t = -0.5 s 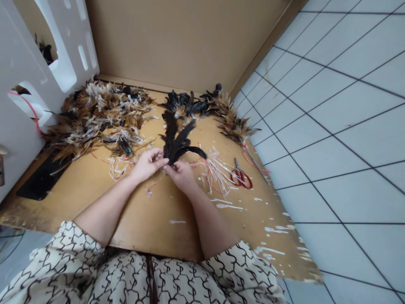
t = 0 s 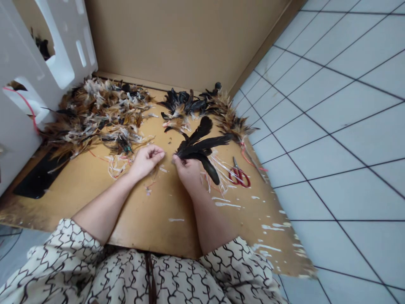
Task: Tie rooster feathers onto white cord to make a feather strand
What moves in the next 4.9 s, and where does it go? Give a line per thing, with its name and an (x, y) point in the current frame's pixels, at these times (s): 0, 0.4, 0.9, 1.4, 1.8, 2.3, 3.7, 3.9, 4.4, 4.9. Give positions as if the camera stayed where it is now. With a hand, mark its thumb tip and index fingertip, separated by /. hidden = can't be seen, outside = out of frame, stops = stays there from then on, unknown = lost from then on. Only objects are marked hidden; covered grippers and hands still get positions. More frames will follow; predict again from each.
bunch of long black rooster feathers: (197, 147) (188, 149) (196, 145) (198, 148) (194, 149) hidden (194, 148) (195, 147) (185, 132) (184, 131)
left hand: (167, 154)/(163, 155) (167, 156)/(164, 157) (167, 157)/(166, 157) (172, 161)/(169, 162) (175, 162)/(167, 166) (169, 158)/(166, 159) (174, 167)/(170, 170) (176, 167)/(170, 170) (172, 159)/(168, 162) (172, 159)/(168, 161)
right hand: (172, 155)/(174, 161) (168, 160)/(171, 165) (167, 159)/(168, 164) (165, 158)/(167, 161) (165, 158)/(165, 158) unknown

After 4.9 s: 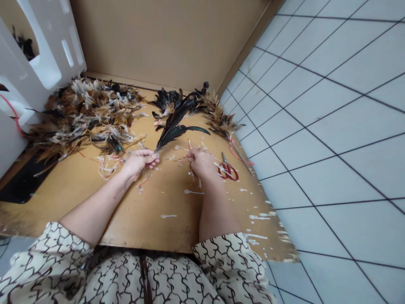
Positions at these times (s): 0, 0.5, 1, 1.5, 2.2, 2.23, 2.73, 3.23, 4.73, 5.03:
bunch of long black rooster feathers: (173, 127) (171, 125) (176, 130) (179, 138) (183, 147) (185, 148) (178, 168) (193, 152) (185, 151) (185, 182)
short piece of white cord: hidden (182, 159) (165, 167) (162, 165) (158, 162) (159, 162) (163, 162) (162, 162) (158, 159) (165, 173)
left hand: (162, 155)/(158, 157) (160, 152)/(157, 153) (157, 152)/(157, 159) (160, 156)/(157, 163) (153, 156)/(156, 161) (153, 156)/(157, 161) (157, 165)/(159, 172) (163, 160)/(159, 164) (154, 158)/(157, 164) (161, 173)/(163, 178)
right hand: (191, 158)/(186, 157) (183, 153)/(180, 154) (161, 160)/(159, 161) (160, 157)/(157, 159) (164, 163)/(162, 168) (164, 162)/(162, 168) (168, 161)/(168, 166) (162, 161)/(163, 164) (161, 159)/(160, 165) (164, 167)/(168, 172)

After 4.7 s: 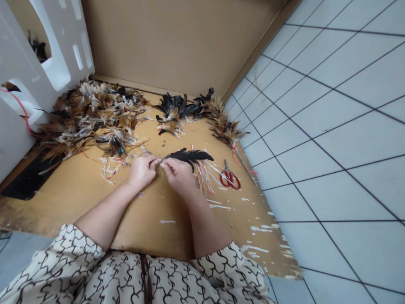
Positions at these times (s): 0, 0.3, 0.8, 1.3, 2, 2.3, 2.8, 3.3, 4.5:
bunch of long black rooster feathers: (187, 157) (185, 188) (182, 145) (191, 167) (182, 146) (178, 142) (180, 144) (171, 150) (174, 153)
short piece of white cord: (159, 164) (166, 178) (155, 162) (159, 166) (156, 161) (155, 160) (160, 164) (160, 168) (156, 173)
left hand: (155, 162)/(158, 168) (161, 178)/(163, 183) (160, 158)/(157, 162) (155, 167)/(159, 172) (161, 160)/(156, 161) (160, 159)/(157, 161) (161, 167)/(160, 169) (156, 168)/(159, 165) (154, 168)/(155, 172)
right hand: (162, 163)/(161, 170) (165, 172)/(168, 177) (154, 162)/(155, 168) (162, 165)/(161, 172) (156, 161)/(156, 168) (158, 162)/(156, 168) (162, 158)/(161, 163) (159, 163)/(162, 170) (157, 172)/(160, 171)

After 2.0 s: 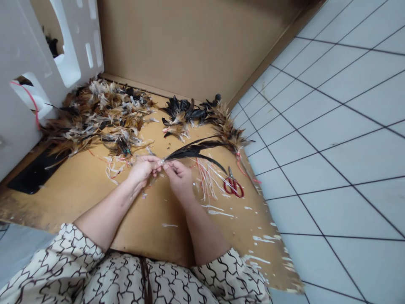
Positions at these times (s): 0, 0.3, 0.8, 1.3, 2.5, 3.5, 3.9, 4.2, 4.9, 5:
bunch of long black rooster feathers: (190, 150) (186, 145) (188, 148) (178, 153) (180, 157) (174, 151) (173, 153) (171, 149) (167, 149) (167, 149)
short piece of white cord: (162, 163) (162, 163) (166, 166) (166, 170) (161, 175) (163, 176) (168, 174) stops
left hand: (167, 162)/(163, 164) (166, 161)/(163, 164) (167, 170)/(166, 171) (161, 170)/(164, 167) (159, 170)/(160, 174) (164, 175)/(167, 168) (168, 174)/(169, 171) (170, 171)/(168, 171) stops
right hand: (163, 163)/(162, 170) (165, 164)/(161, 170) (169, 160)/(167, 166) (165, 165)/(167, 173) (162, 174)/(165, 173) (163, 175)/(167, 172) (169, 172)/(167, 173) (170, 171)/(164, 172) (170, 169)/(166, 170) (170, 168)/(167, 170)

